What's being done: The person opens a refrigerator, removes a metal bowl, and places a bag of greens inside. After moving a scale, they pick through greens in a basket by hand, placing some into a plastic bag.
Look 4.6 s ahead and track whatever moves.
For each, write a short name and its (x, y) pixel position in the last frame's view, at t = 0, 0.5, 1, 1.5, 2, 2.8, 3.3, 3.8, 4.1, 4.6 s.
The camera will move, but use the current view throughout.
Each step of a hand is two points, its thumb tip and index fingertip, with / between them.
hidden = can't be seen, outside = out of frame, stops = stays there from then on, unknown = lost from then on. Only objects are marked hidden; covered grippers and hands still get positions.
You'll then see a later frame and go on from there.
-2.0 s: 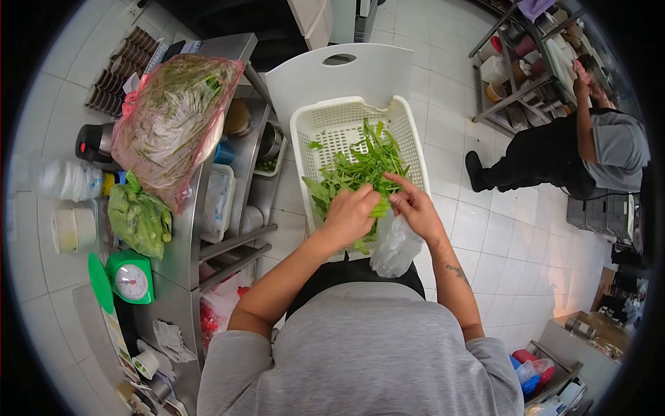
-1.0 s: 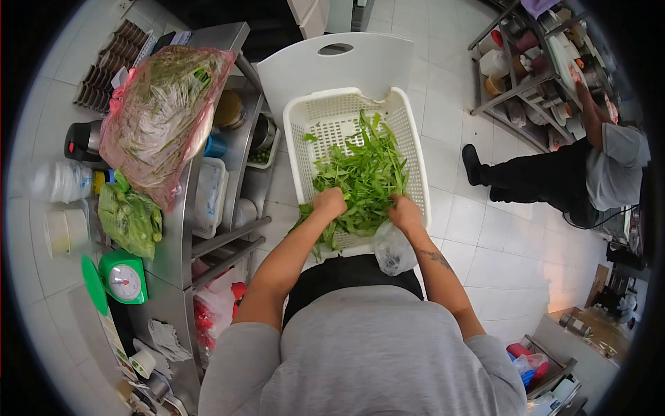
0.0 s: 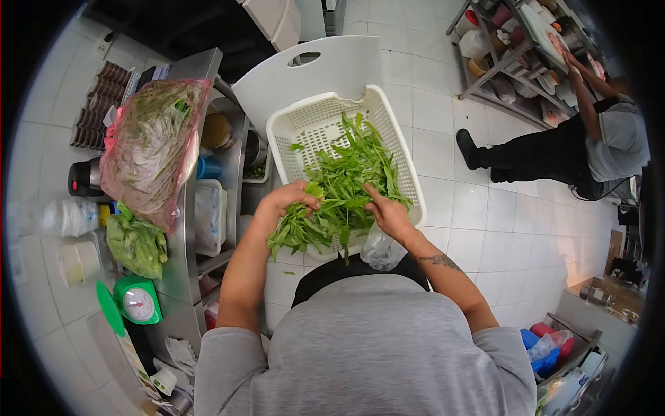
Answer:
clear plastic bag: (382, 250) (388, 237) (381, 246) (402, 244) (391, 255) (406, 228) (372, 253) (353, 250) (377, 243) (377, 249)
bunch of leafy green stems: (298, 224) (302, 218) (344, 210) (323, 207) (318, 201) (288, 220) (306, 241) (283, 245) (287, 232) (334, 208)
left hand: (317, 204)/(319, 200) (310, 195)/(303, 186) (371, 218)/(383, 204) (340, 185)/(341, 179) (321, 176)/(324, 174) (290, 196)/(291, 191) (308, 224)/(304, 219) (293, 231)/(292, 226) (305, 228)/(306, 216) (352, 210)/(359, 195)
right hand: (368, 208)/(367, 185) (397, 198)/(395, 182) (392, 207)/(385, 192) (389, 198)/(384, 170) (381, 217)/(377, 209) (401, 187)/(405, 185) (352, 223)/(353, 222) (336, 211)/(338, 206) (379, 193)/(377, 194) (384, 197)/(378, 201)

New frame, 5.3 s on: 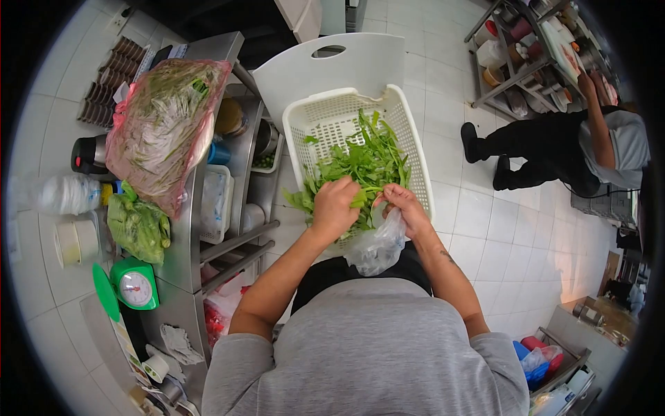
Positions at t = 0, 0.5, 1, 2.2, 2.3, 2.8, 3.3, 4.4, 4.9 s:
clear plastic bag: (377, 246) (381, 245) (398, 252) (376, 249) (376, 255) (388, 226) (391, 231) (386, 258) (394, 245)
bunch of leafy green stems: (330, 203) (327, 203) (305, 216) (343, 212) (340, 221) (326, 226) (327, 205) (326, 231) (334, 228)
left hand: (354, 203)/(357, 191) (346, 202)/(354, 188) (330, 214)/(326, 201) (351, 186)/(345, 180) (345, 190)/(341, 185) (342, 212)/(339, 206) (349, 196)/(350, 179) (344, 226)/(344, 209) (348, 216)/(345, 202)
right hand: (386, 190)/(380, 192) (370, 204)/(369, 201) (387, 218)/(387, 217) (363, 208)/(364, 202) (361, 220)/(360, 211) (386, 182)/(386, 174) (376, 193)/(377, 181) (364, 224)/(367, 226) (389, 201)/(390, 200)

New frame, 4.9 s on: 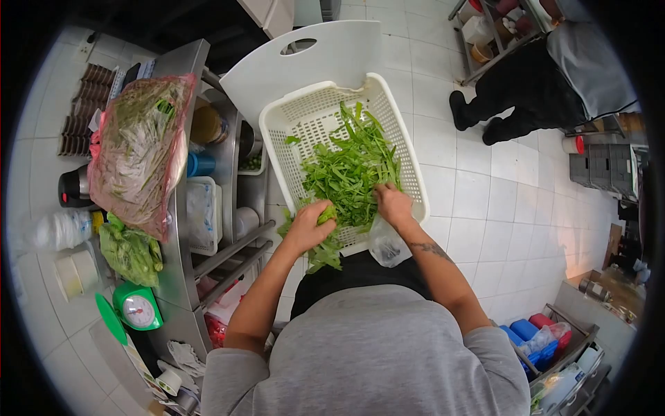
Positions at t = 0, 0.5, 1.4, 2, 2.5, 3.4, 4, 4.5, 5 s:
clear plastic bag: (388, 243) (390, 251) (400, 239) (390, 234) (391, 222) (389, 237) (395, 244) (408, 241) (399, 246)
bunch of leafy green stems: (321, 235) (323, 180) (351, 258) (315, 249) (303, 247) (307, 248) (311, 235) (321, 214) (320, 210)
pile of loose leafy greens: (354, 168) (354, 168) (354, 168) (351, 170) (339, 153) (341, 163) stops
left hand: (334, 222)/(330, 207) (315, 155)/(310, 152) (366, 235)/(355, 216) (318, 224)/(312, 219) (308, 225)/(303, 219) (318, 230)/(315, 220) (334, 218)/(336, 202) (329, 195)/(321, 185) (344, 204)/(346, 191)
right hand: (379, 198)/(380, 197) (382, 208)/(378, 203) (376, 201)/(375, 200) (365, 203)/(368, 184) (366, 194)/(357, 163) (371, 191)/(374, 187) (408, 182)/(405, 194) (423, 179)/(422, 195) (408, 185)/(408, 200)

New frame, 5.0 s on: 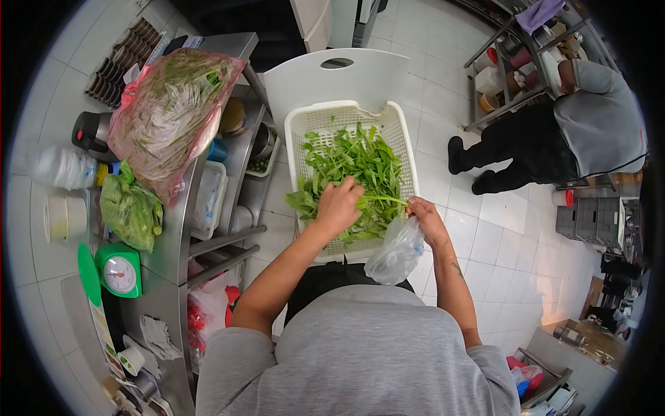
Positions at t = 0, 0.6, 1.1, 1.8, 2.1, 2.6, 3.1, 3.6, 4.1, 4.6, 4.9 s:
clear plastic bag: (396, 253) (384, 260) (376, 258) (375, 240) (380, 245) (387, 257) (386, 257) (360, 245) (358, 237) (363, 251) (365, 252)
bunch of leafy green stems: (330, 208) (341, 225) (311, 223) (318, 229) (318, 229) (345, 224) (329, 227) (321, 237) (308, 239) (320, 225) (318, 226)
left hand: (353, 206)/(358, 195) (353, 214)/(355, 206) (317, 200)/(315, 199) (336, 224)/(335, 217) (335, 223)/(335, 216) (362, 226)/(373, 207) (345, 225)/(349, 212) (321, 218)/(318, 211) (316, 222)/(313, 214) (340, 223)/(342, 210) (343, 223)/(343, 210)
right hand: (411, 200)/(409, 213) (391, 215)/(391, 225) (384, 220)/(388, 216) (387, 204)/(389, 199) (388, 204)/(391, 200) (379, 218)/(380, 209) (374, 221)/(376, 213) (336, 196)/(335, 185) (351, 196)/(350, 191) (362, 217)/(354, 205) (360, 220)/(351, 214)

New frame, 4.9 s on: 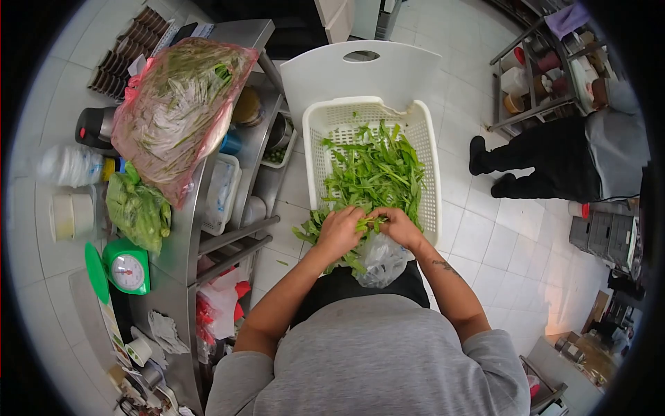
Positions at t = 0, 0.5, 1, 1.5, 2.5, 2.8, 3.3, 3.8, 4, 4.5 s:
clear plastic bag: (381, 262) (386, 262) (383, 260) (383, 257) (370, 228) (375, 249) (389, 250) (394, 234) (388, 236) (390, 252)
bunch of leafy green stems: (335, 233) (341, 237) (348, 237) (348, 236) (338, 245) (343, 224) (347, 231) (339, 240) (340, 238) (331, 237)
left hand: (360, 232)/(362, 218) (359, 227)/(360, 216) (357, 218)/(353, 209) (354, 213)/(350, 205) (337, 223)/(333, 217) (344, 198)/(339, 190) (365, 211)/(357, 204) (357, 226)/(354, 215) (358, 226)/(355, 215) (342, 223)/(338, 211)
right hand: (378, 229)/(370, 221) (370, 228)/(365, 220) (364, 225)/(361, 218) (366, 214)/(361, 215) (358, 186)/(361, 184) (365, 207)/(367, 204) (377, 210)/(383, 195) (395, 192)/(399, 187) (386, 197)/(389, 193) (381, 228)/(379, 214)

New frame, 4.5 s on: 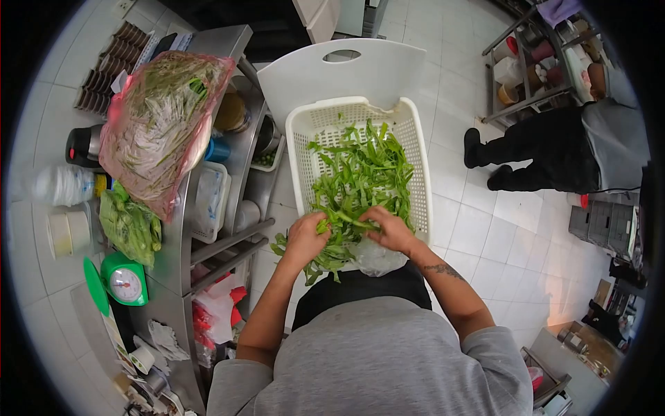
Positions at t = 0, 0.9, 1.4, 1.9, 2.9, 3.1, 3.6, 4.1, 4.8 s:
clear plastic bag: (378, 257) (395, 266) (392, 263) (387, 260) (380, 272) (373, 271) (388, 213) (381, 249) (388, 270)
bunch of leafy green stems: (317, 244) (317, 246) (329, 241) (307, 231) (347, 252) (326, 228) (332, 236) (324, 217) (335, 224)
left hand: (327, 230)/(324, 218) (327, 228)/(324, 214) (342, 231)/(345, 215) (315, 213)/(315, 200) (355, 238)/(354, 234) (316, 209)/(315, 206) (339, 234)/(342, 214) (347, 216)/(353, 197) (361, 230)/(368, 219)
right hand: (368, 232)/(366, 218) (399, 247)/(391, 237) (404, 234)/(406, 227) (404, 228)/(410, 225) (374, 238)/(383, 238) (381, 240)/(385, 239) (394, 175)/(395, 164) (379, 205)/(382, 201) (384, 229)/(388, 224)

